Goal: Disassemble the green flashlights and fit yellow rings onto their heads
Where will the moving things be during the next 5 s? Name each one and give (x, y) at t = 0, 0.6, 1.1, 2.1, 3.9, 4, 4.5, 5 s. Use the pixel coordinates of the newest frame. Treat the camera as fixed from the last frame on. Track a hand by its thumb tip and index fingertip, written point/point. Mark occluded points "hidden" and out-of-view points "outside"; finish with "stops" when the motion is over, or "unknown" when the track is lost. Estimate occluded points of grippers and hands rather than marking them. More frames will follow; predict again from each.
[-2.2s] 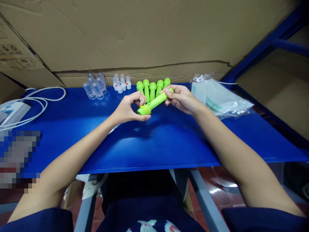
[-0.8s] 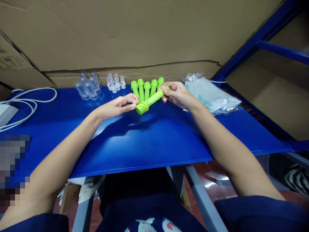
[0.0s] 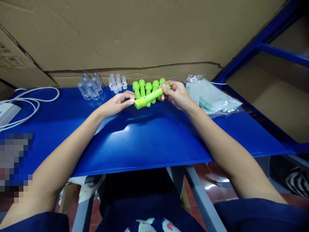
green flashlight body: (151, 97) (151, 98) (150, 100) (159, 82) (172, 87) stops
green flashlight body: (162, 82) (162, 82) (162, 82) (162, 82) (164, 87) (166, 85) (145, 97) (145, 97)
yellow ring: (142, 102) (140, 104) (138, 105) (122, 98) (118, 101) hidden hidden hidden
left hand: (139, 102)/(132, 105) (132, 104)/(131, 104) (136, 108)/(132, 106) (128, 97)/(119, 94) (117, 95)/(116, 99) (119, 95)/(118, 100) (139, 108)/(140, 86) (139, 106)/(138, 96)
right hand: (161, 87)/(161, 89) (159, 88)/(159, 90) (157, 89)/(160, 92) (173, 73)/(171, 79) (158, 85)/(164, 88) (163, 84)/(168, 88) (152, 98)/(147, 95) (153, 98)/(147, 96)

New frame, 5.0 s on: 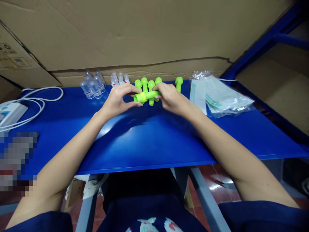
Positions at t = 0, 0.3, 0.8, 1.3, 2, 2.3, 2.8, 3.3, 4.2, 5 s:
green flashlight body: (148, 95) (148, 99) (146, 106) (147, 106) (148, 100) (149, 94) (146, 94) (144, 96) (153, 94) (177, 83)
yellow ring: (143, 97) (144, 101) (143, 111) (143, 110) (142, 102) (142, 94) (137, 93) (135, 95) (141, 97) (116, 98)
left hand: (141, 105)/(140, 95) (143, 112)/(138, 100) (143, 117)/(138, 114) (140, 113)/(134, 113) (137, 103)/(132, 105) (135, 90)/(131, 92) (129, 88)/(130, 87) (125, 90)/(128, 93) (134, 95)/(136, 100) (114, 99)/(113, 97)
right hand: (157, 97)/(151, 94) (158, 97)/(150, 96) (157, 97)/(146, 104) (160, 100)/(147, 101) (157, 96)/(150, 95) (158, 95)/(155, 94) (154, 95)/(150, 94) (153, 98)/(150, 98) (161, 94)/(156, 90) (175, 86)/(176, 80)

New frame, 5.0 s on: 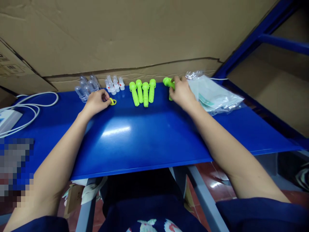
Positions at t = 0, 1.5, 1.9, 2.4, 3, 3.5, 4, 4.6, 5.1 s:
green flashlight body: (170, 84) (161, 87) stops
green flashlight body: (152, 91) (137, 97) (137, 97) (137, 98) (137, 98) (137, 97) (136, 96) (133, 105) (137, 111)
yellow ring: hidden (130, 96) (131, 97) (131, 98) (130, 98) (132, 97) (131, 95) (130, 107) (134, 116)
left hand: (110, 102)/(108, 100) (135, 103)/(132, 92) (135, 105)/(131, 95) (136, 106)/(132, 95) (138, 105)/(130, 96) (137, 102)/(135, 92) (135, 103)/(132, 94) (137, 116)/(126, 109) (133, 121)/(129, 120)
right hand: (169, 87)/(170, 81) (146, 100)/(137, 96) (147, 100)/(138, 97) (146, 100)/(139, 96) (149, 99)/(139, 95) (147, 100)/(140, 95) (147, 100)/(138, 95) (146, 104)/(135, 103) (146, 108)/(137, 109)

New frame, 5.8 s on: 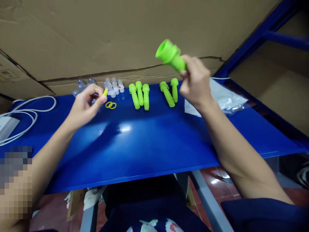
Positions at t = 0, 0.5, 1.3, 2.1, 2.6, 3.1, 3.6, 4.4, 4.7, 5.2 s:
green flashlight body: (174, 59) (159, 89) (164, 94) stops
green flashlight body: (146, 97) (146, 97) (151, 101) (136, 101) (134, 103) (134, 110) (133, 117) (164, 78) (152, 93) (150, 90)
yellow ring: (105, 93) (108, 101) stops
yellow ring: hidden hidden hidden (134, 98) (133, 100) (136, 108) (137, 117) (114, 98) (114, 103) (118, 104)
left hand: (112, 98)/(104, 100) (110, 101)/(111, 98) (131, 102)/(133, 102) (141, 103)/(135, 93) (143, 106)/(132, 97) (144, 115)/(130, 105) (140, 117)/(134, 116) (118, 94)/(113, 98) (117, 100)/(112, 101) (140, 89)/(139, 84)
right hand: (176, 76)/(168, 63) (160, 97)/(157, 89) (151, 102)/(151, 95) (146, 103)/(142, 98) (145, 105)/(141, 99) (147, 107)/(141, 102) (150, 107)/(142, 106) (165, 84)/(162, 78) (154, 98)/(156, 90) (154, 100)/(150, 94)

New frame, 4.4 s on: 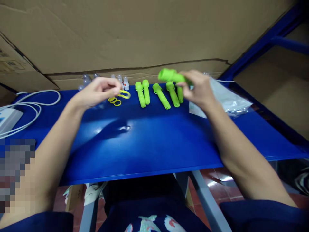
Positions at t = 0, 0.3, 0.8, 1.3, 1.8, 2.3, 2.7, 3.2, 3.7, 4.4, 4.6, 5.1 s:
green flashlight body: (174, 77) (159, 92) (156, 89) stops
green flashlight body: (146, 92) (146, 92) (146, 92) (153, 93) (154, 97) (148, 104) (145, 103) (141, 104) (137, 105) (143, 98) (147, 96) (149, 95)
yellow ring: (124, 94) (120, 100) (125, 102) stops
yellow ring: hidden hidden hidden hidden (141, 93) (142, 96) (142, 96) (140, 102) (142, 102) stops
left hand: (126, 91)/(119, 95) (122, 97)/(117, 98) (144, 88)/(144, 83) (150, 86)/(148, 84) (142, 99)/(141, 90) (141, 103)/(140, 93) (141, 103)/(140, 93) (140, 109)/(136, 100) (141, 109)/(142, 96) (143, 106)/(139, 96) (144, 107)/(139, 98) (142, 108)/(144, 96)
right hand: (172, 83)/(168, 78) (159, 98)/(161, 89) (158, 99)/(155, 94) (148, 98)/(150, 98) (149, 101)/(145, 96) (149, 102)/(144, 97) (150, 102)/(144, 97) (149, 105)/(143, 100) (151, 104)/(145, 100) stops

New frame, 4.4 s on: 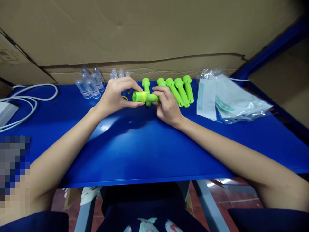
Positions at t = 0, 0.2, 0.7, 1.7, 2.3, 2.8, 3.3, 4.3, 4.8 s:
green flashlight body: (146, 97) (146, 99) (147, 98) (146, 98) (146, 99) (144, 106) (146, 116) (148, 92) (174, 70)
yellow ring: (144, 97) (143, 99) (144, 98) (144, 97) (143, 99) (142, 107) (142, 119) (142, 94) (125, 96)
left hand: (146, 104)/(141, 93) (146, 106)/(141, 96) (144, 106)/(147, 93) (142, 108)/(145, 93) (142, 106)/(140, 95) (144, 115)/(137, 105) (142, 122)/(137, 120) (142, 97)/(135, 99) (129, 93)/(119, 92)
right hand: (154, 102)/(148, 95) (154, 103)/(148, 96) (155, 102)/(149, 96) (153, 104)/(148, 97) (153, 105)/(148, 98) (151, 107)/(145, 102) (153, 108)/(144, 108) (154, 95)/(149, 89) (172, 81)/(176, 67)

